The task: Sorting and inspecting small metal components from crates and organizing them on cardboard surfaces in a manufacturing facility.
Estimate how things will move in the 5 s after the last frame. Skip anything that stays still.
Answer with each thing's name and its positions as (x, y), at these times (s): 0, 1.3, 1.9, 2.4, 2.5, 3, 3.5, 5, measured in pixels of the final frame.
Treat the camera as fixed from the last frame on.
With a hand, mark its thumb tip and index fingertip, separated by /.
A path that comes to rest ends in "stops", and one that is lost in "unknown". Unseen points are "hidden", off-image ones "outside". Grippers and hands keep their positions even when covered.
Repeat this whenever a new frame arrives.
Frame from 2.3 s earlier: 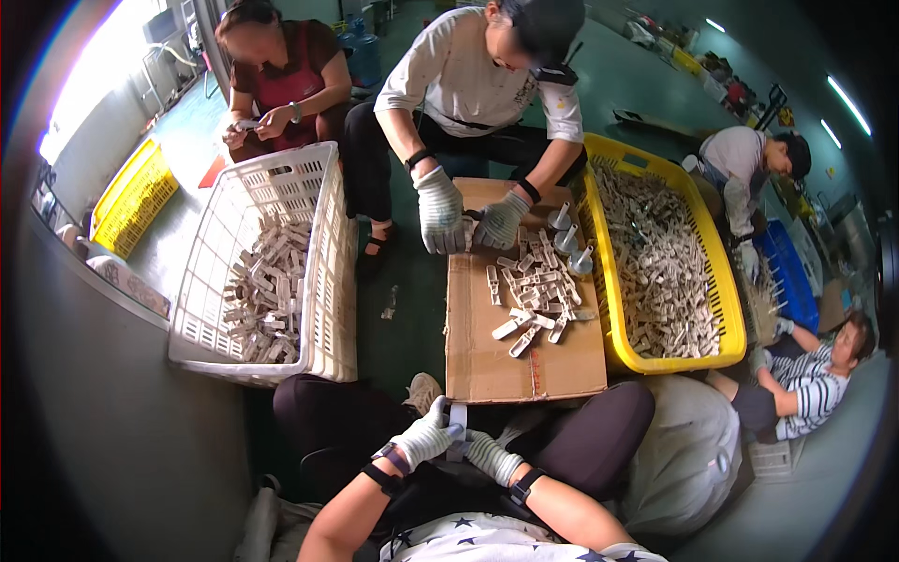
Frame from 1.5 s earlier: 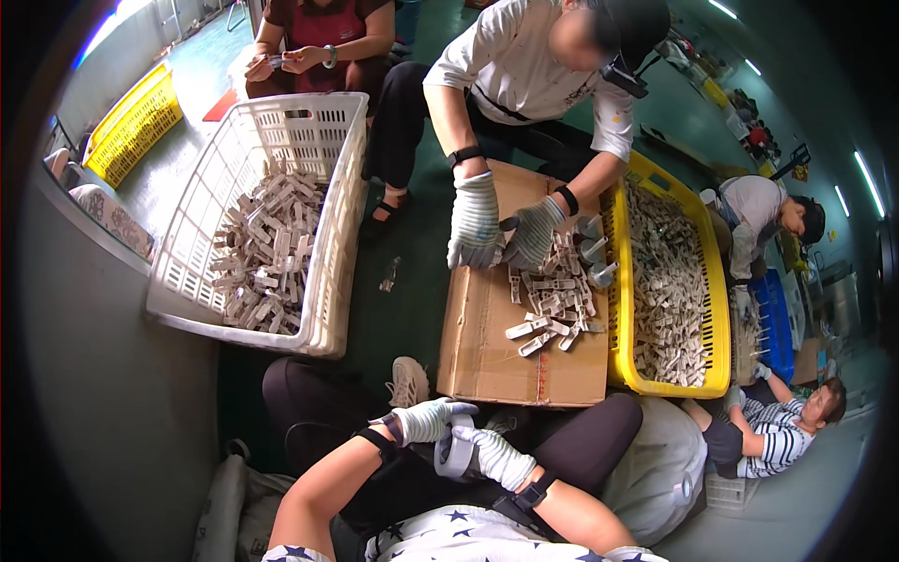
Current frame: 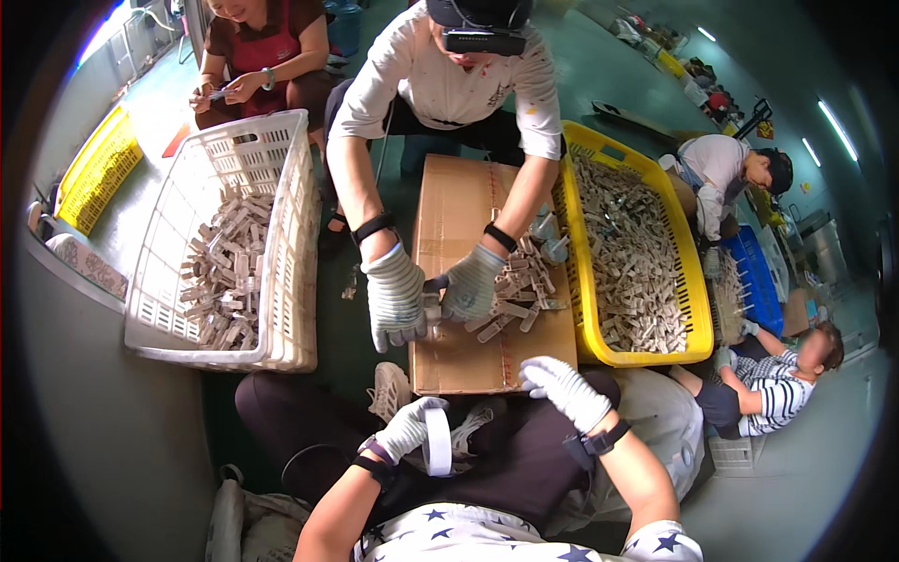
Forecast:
roll of clear tape: (437, 441) (443, 433) (447, 435) (448, 440) (448, 439) (448, 448) (444, 429) (466, 450)
left hand: (445, 425)/(449, 410) (449, 420)/(446, 398) (448, 427)/(450, 403) (442, 433)/(451, 405) (443, 432)/(452, 404) (442, 441)/(457, 414) (442, 422)/(446, 389) (413, 223)/(403, 215)
right hand: (530, 373)/(524, 371) (555, 328)/(558, 322) (547, 341)/(551, 341) (471, 398)/(467, 386) (465, 395)/(461, 384) (468, 396)/(461, 386) (495, 385)/(505, 351) (464, 504)/(445, 473)

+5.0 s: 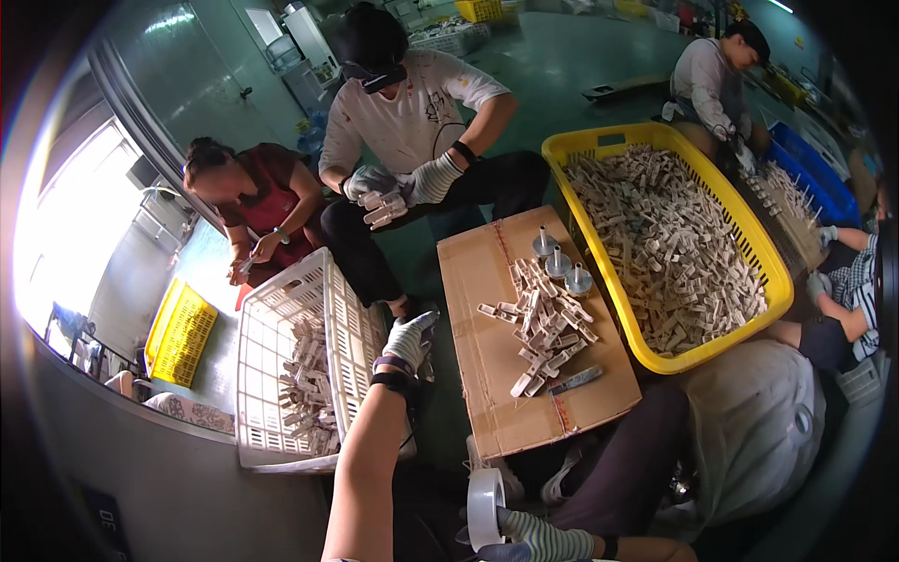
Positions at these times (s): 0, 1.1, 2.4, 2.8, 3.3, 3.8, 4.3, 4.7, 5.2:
roll of clear tape: (486, 509) (493, 495) (492, 490) (494, 486) (497, 499) (508, 490) (509, 481) stops
left hand: (432, 317)/(425, 312) (444, 306)/(421, 301) (441, 308)/(429, 304) (442, 302)/(428, 302) (452, 403)/(441, 398) (477, 453)/(473, 447) (490, 456)/(488, 446) stops
right hand: (485, 554)/(467, 529) (503, 544)/(476, 499) (494, 527)/(476, 498) (488, 528)/(473, 488) (496, 503)/(488, 503) (509, 483)/(503, 484) stops

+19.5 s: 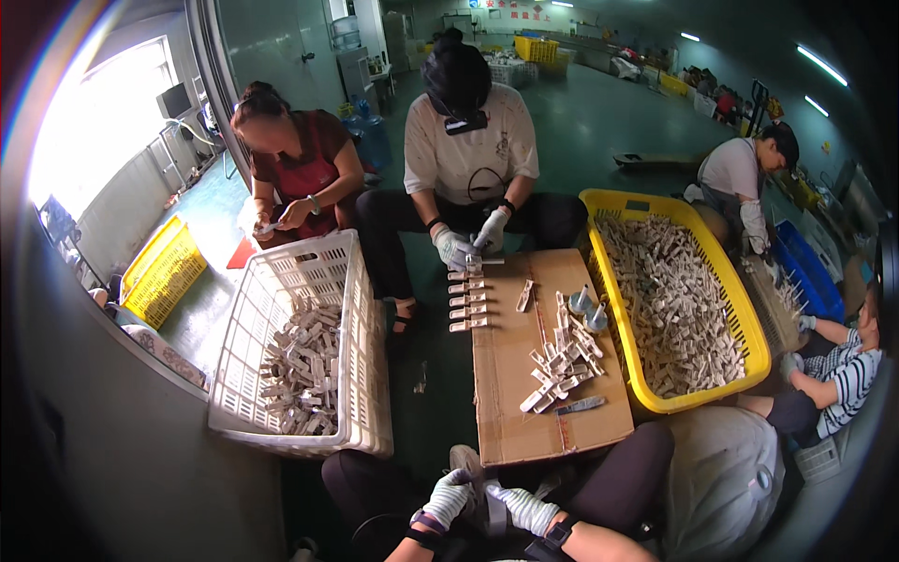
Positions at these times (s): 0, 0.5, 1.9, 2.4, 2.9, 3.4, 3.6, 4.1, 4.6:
flat grey metal knife: (580, 406) (580, 406) (579, 409) (570, 414) (562, 419) (554, 424) stops
left hand: (472, 485)/(478, 475) (496, 499)/(515, 483) (505, 498)/(511, 476) (511, 498)/(511, 479) (508, 493)/(509, 477) (507, 501)/(511, 474) (504, 504)/(513, 475) (510, 500)/(512, 482) (512, 497)/(514, 481)
right hand: (495, 493)/(487, 499) (502, 490)/(492, 497) (589, 420)/(587, 412) (593, 423)/(590, 415) (541, 427)/(543, 421) (562, 435)/(565, 430) stops

